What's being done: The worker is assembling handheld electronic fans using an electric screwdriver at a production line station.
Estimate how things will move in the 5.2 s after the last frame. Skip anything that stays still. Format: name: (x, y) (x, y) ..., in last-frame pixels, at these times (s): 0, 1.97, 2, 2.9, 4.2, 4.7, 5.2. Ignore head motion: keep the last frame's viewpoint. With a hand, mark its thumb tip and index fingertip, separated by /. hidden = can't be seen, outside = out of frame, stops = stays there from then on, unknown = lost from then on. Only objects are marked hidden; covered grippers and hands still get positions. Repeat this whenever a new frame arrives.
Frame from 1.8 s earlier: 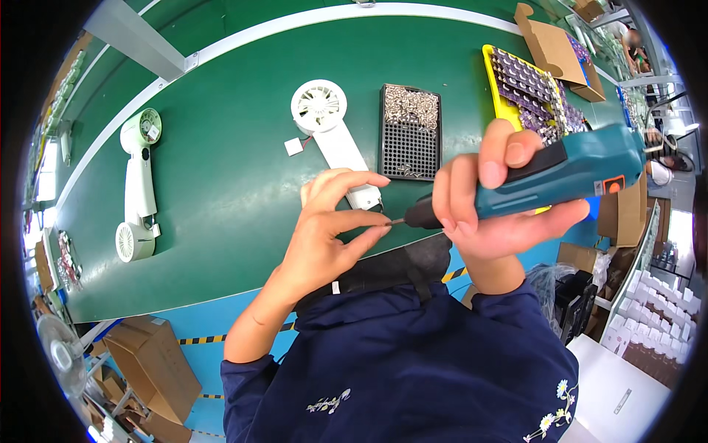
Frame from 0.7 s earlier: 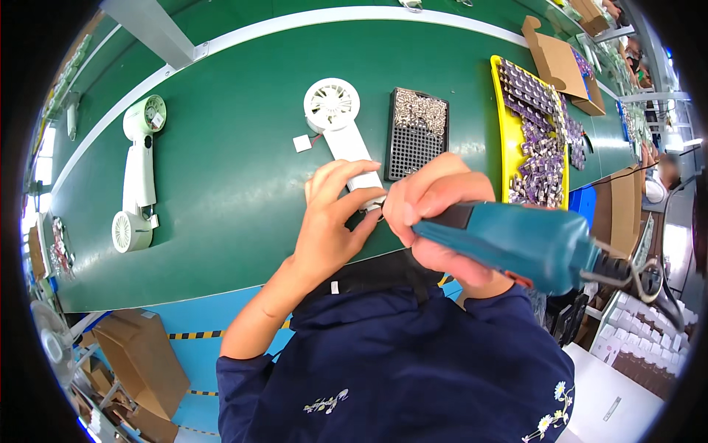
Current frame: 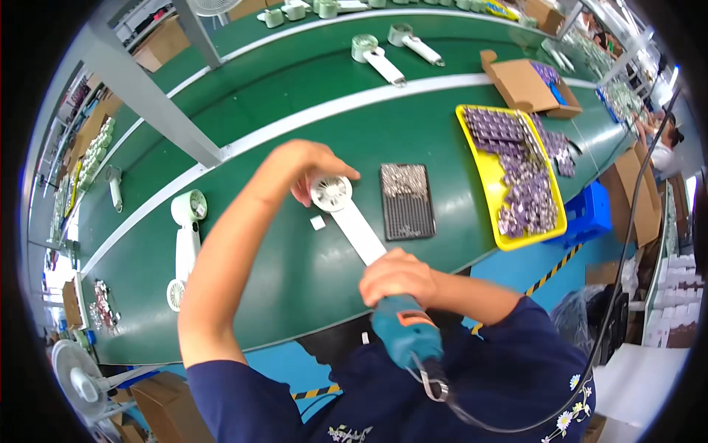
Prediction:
teal electric screwdriver: (405, 327) (474, 182) (475, 181) (424, 180) (458, 166) (488, 187) (483, 184)
white handheld fan: (352, 221) (368, 256) stops
left hand: (355, 178)/(326, 189) (373, 248)/(361, 239) (374, 248)/(362, 240) (376, 240)/(369, 222) (375, 241)/(368, 212) (374, 244)/(366, 219) (383, 257)/(378, 250)
right hand: (385, 324)/(371, 295) (553, 176)/(483, 138) (552, 176)/(480, 137) (435, 230)/(360, 168) (513, 186)/(436, 147) (543, 209)/(476, 158) (562, 189)/(478, 150)

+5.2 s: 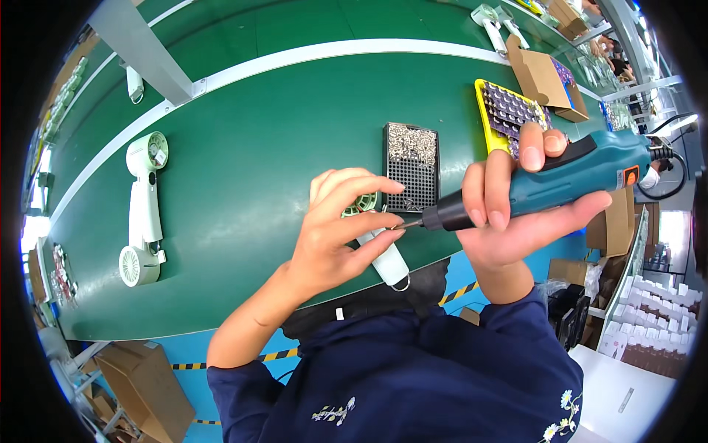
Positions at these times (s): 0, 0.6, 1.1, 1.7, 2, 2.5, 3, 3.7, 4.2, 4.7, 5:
teal electric screwdriver: (542, 181) (532, 163) (485, 139) (454, 114) (374, 119) (373, 124) (514, 176) (546, 180) (462, 148) (408, 139) (413, 135)
white handheld fan: (374, 235) (374, 235) (372, 228) (374, 226) (374, 230) (375, 229) (361, 203) (364, 201) (359, 208) (377, 222) (378, 215)
left hand: (390, 234)/(388, 226) (382, 245)/(380, 237) (350, 191)/(346, 165) (347, 189)/(339, 172) (354, 196)/(336, 170) (366, 222)/(348, 178) (361, 194)/(340, 144) (389, 235)/(388, 229) (342, 201)/(336, 189) (371, 197)/(354, 143) (378, 191)/(344, 138)
right hand: (611, 210)/(557, 146) (604, 191)/(523, 135) (517, 233)/(410, 105) (504, 168)/(392, 82) (370, 176)/(316, 125) (371, 177)/(332, 122) (551, 215)/(482, 152) (602, 215)/(540, 163) (502, 229)/(363, 123) (420, 197)/(363, 144) (434, 179)/(373, 130)

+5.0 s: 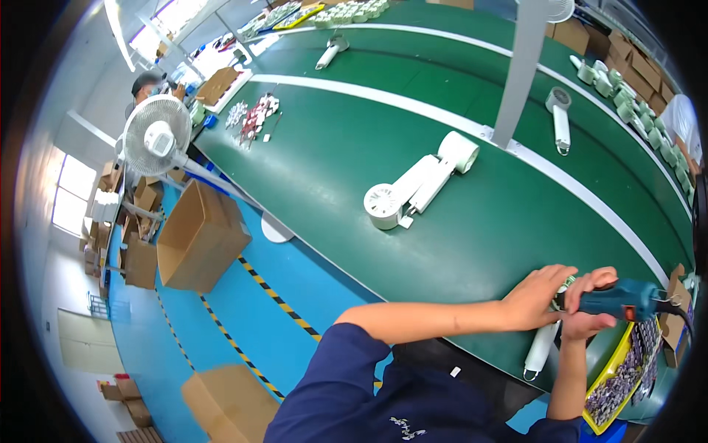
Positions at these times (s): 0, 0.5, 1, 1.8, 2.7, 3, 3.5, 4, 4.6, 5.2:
teal electric screwdriver: (611, 300) (647, 341) (610, 389) (609, 377) (632, 358) (643, 356) (655, 292) (646, 273) (637, 256) (636, 274)
white handheld fan: (549, 330) (564, 308) (597, 180) (651, 229) stops
white handheld fan: (442, 173) (442, 173) (442, 173) (456, 186) (565, 299) (565, 299) (556, 299) (548, 298) stops
left hand: (557, 316)/(569, 270) (544, 301)/(536, 248) (585, 171)/(583, 146) (460, 194)/(459, 144) (545, 321)/(563, 301) (548, 338)/(559, 330) (559, 295)/(569, 283) (561, 282)/(568, 276) (562, 288)/(578, 263) (561, 286)/(575, 257)
right hand: (607, 329)/(592, 281) (641, 374)/(643, 313) (610, 412)/(610, 377) (618, 401)/(618, 362) (632, 399)/(637, 338) (649, 391)/(654, 337) (649, 317)/(637, 258) (642, 300)/(622, 241) (633, 278)/(610, 237) (637, 309)/(617, 251)

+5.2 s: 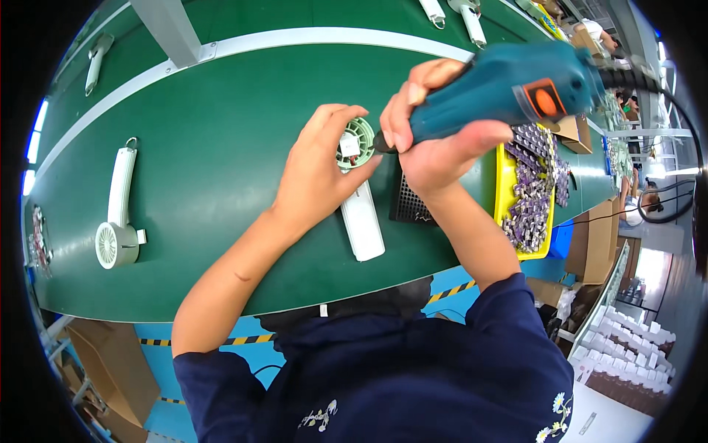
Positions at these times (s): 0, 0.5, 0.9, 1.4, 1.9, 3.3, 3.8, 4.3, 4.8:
teal electric screwdriver: (487, 97) (531, 146) (561, 177) (546, 171) (560, 194) (510, 88) (448, 58) (437, 68) (516, 132)
white handheld fan: (357, 188) (359, 204) (359, 208) (359, 208) (359, 208) (357, 205) (354, 201) (354, 200) (345, 199)
left hand: (370, 158)/(365, 114) (381, 184)/(377, 131) (389, 200)/(386, 188) (379, 195)/(376, 178) (389, 209)/(389, 199) (358, 157)/(355, 126) (369, 165)/(357, 120) (377, 181)/(356, 127) (363, 177)/(349, 128)
right hand: (523, 160)/(425, 75) (571, 184)/(524, 113) (598, 219)/(569, 137) (588, 207)/(551, 137) (613, 244)/(597, 167) (541, 172)/(408, 39) (474, 107)/(382, 43) (446, 107)/(374, 55) (551, 169)/(494, 102)

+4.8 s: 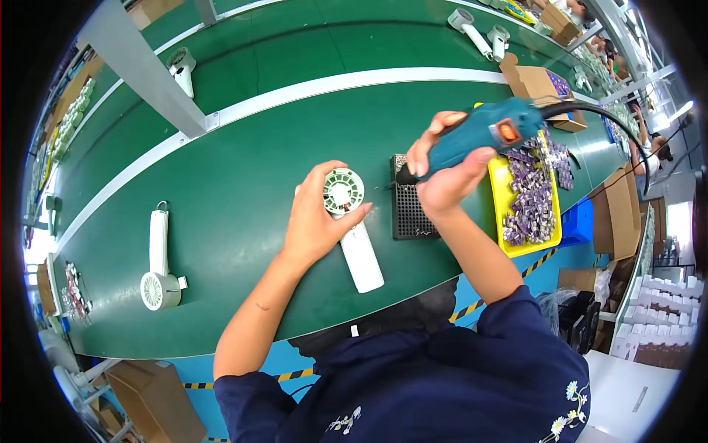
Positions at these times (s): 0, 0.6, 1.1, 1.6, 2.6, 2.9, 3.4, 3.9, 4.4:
teal electric screwdriver: (473, 138) (519, 166) (512, 162) (510, 163) (360, 138) (355, 159) (338, 108) (525, 205) (545, 209)
white handheld fan: (353, 229) (358, 233) (358, 233) (358, 233) (353, 225) (347, 231) (326, 216) (345, 235) (376, 251)
left hand: (364, 208)/(343, 169) (373, 225)/(365, 207) (375, 230)/(371, 224) (373, 238)/(375, 229) (339, 217)/(328, 200) (335, 232)/(317, 202) (366, 266)/(381, 252) (322, 192)/(308, 149) (366, 231)/(370, 203)
right hand: (510, 161)/(451, 117) (581, 192)/(514, 127) (574, 183)/(503, 130) (571, 185)/(486, 134) (355, 189)/(315, 152) (381, 208)/(316, 170) (371, 162)/(315, 131) (545, 228)/(492, 176) (586, 242)/(546, 177)

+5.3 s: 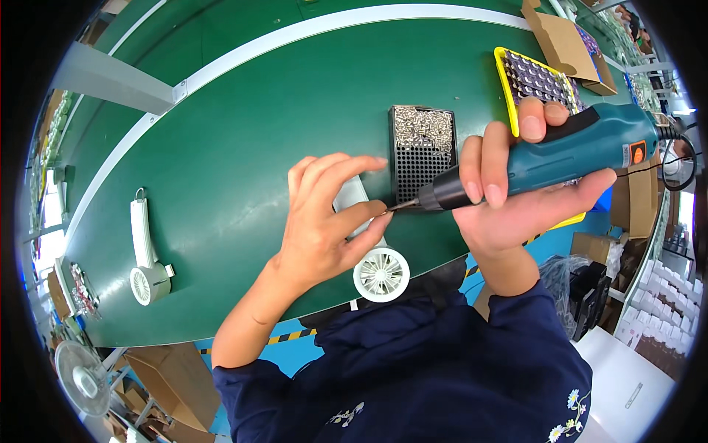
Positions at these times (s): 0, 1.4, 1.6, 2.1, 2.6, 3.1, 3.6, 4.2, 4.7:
teal electric screwdriver: (548, 158) (245, 107) (297, 75) (533, 36) (554, 165) (528, 175) (557, 185) (575, 197) (552, 183)
white handheld fan: (365, 233) (343, 231) (357, 234) (310, 201) (238, 1) outside outside hidden hidden
white handheld fan: (144, 255) (144, 255) (144, 255) (144, 255) (144, 255) (156, 228) (322, 200) (313, 198) (316, 201)
left hand: (374, 218)/(374, 211) (308, 196)/(298, 168) (314, 232)/(345, 218) (300, 206)/(316, 177) (255, 12)/(239, 15) (176, 222)/(167, 197) (336, 214)/(359, 182) (398, 228)/(404, 206) (363, 224)/(367, 192)
right hand: (613, 186)/(557, 109) (258, 148)/(256, 108) (292, 135)/(276, 105) (527, 54)/(484, 41) (578, 166)/(554, 134) (564, 171)/(536, 142) (594, 239)/(545, 143) (620, 253)/(585, 154) (591, 230)/(524, 140)

